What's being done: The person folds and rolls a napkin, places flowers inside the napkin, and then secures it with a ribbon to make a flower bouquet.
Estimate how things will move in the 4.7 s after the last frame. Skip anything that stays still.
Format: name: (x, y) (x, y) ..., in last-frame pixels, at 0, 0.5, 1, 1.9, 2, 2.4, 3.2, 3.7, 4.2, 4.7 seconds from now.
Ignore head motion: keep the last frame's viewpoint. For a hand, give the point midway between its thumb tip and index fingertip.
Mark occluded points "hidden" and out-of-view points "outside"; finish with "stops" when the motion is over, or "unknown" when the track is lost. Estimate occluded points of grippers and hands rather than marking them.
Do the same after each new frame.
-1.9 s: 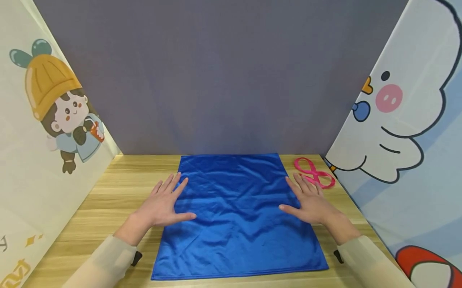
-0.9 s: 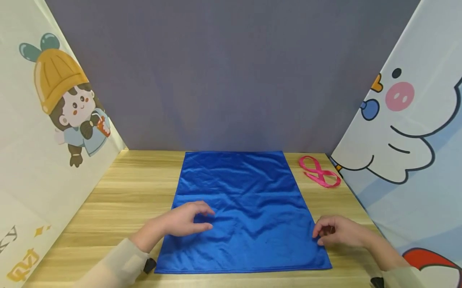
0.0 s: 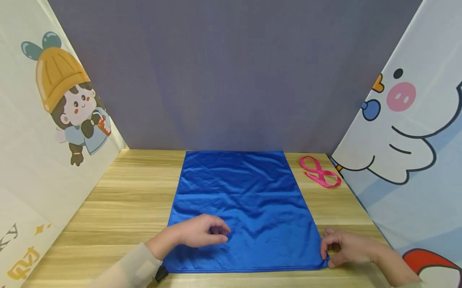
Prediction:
blue satin napkin: (239, 204) (238, 204) (237, 204) (233, 201) (233, 201) (233, 200) (231, 199) (229, 198) (226, 196) (221, 194)
left hand: (229, 240) (231, 243) (238, 247) (248, 247) (247, 246) (244, 243) (241, 235) (230, 234) (214, 228) (196, 223)
right hand: (331, 265) (323, 244) (315, 219) (304, 194) (303, 193) (297, 191) (290, 178) (279, 168) (263, 151) (238, 137)

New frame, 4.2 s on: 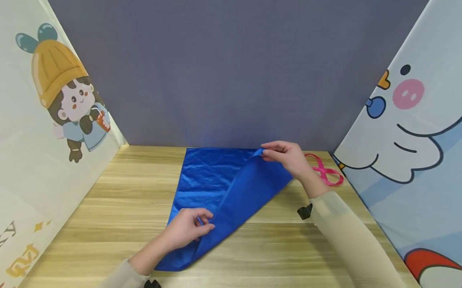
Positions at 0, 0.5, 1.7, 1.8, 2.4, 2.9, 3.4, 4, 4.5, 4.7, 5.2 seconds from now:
blue satin napkin: (227, 194) (222, 192) (208, 185) stops
left hand: (215, 227) (197, 221) (173, 213) (173, 214) (172, 213) (172, 212) (171, 212) (172, 212) (182, 231) (184, 232) (184, 237)
right hand: (265, 149) (240, 135) (210, 133) (207, 132) (193, 142) (215, 170) (217, 169) (230, 170) (239, 175) (240, 175) unknown

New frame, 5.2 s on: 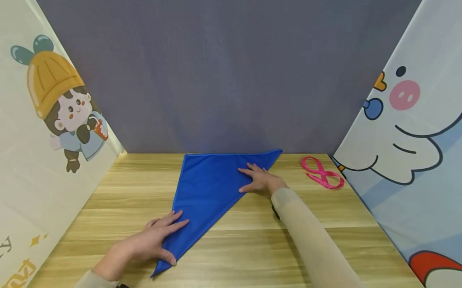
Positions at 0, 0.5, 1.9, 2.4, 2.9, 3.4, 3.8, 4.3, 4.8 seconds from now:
blue satin napkin: (207, 191) (208, 191) (213, 191) (217, 188) stops
left hand: (184, 245) (184, 245) (192, 232) (203, 205) (206, 209) (209, 212) unknown

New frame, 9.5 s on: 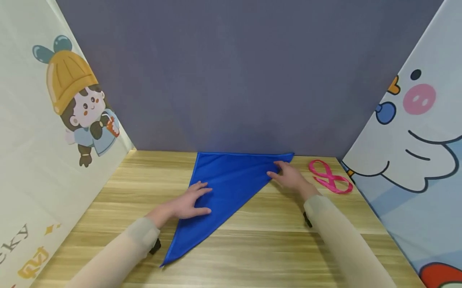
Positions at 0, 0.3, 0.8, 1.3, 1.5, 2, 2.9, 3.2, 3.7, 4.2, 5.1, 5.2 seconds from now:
left hand: (212, 201) (205, 198) (193, 212) (183, 222) (180, 226) (179, 231) (178, 226) (177, 233) (180, 228) (183, 230) (180, 242) (179, 242)
right hand: (273, 168) (264, 182) (244, 211) (215, 227) (207, 232) (192, 252) (190, 246) (192, 244) (193, 240) (194, 244) stops

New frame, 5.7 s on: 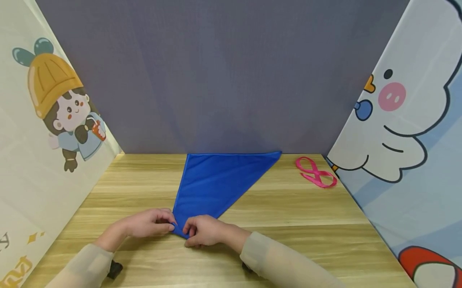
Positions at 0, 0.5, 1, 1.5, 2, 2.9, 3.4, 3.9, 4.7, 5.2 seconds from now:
left hand: (174, 231) (177, 225) (176, 224) (176, 232) (178, 225) (182, 217) (182, 223) (183, 219) (188, 211) (188, 215)
right hand: (186, 244) (187, 239) (187, 240) (188, 242) (189, 240) (192, 235) (193, 237) (194, 235) (198, 231) (198, 233)

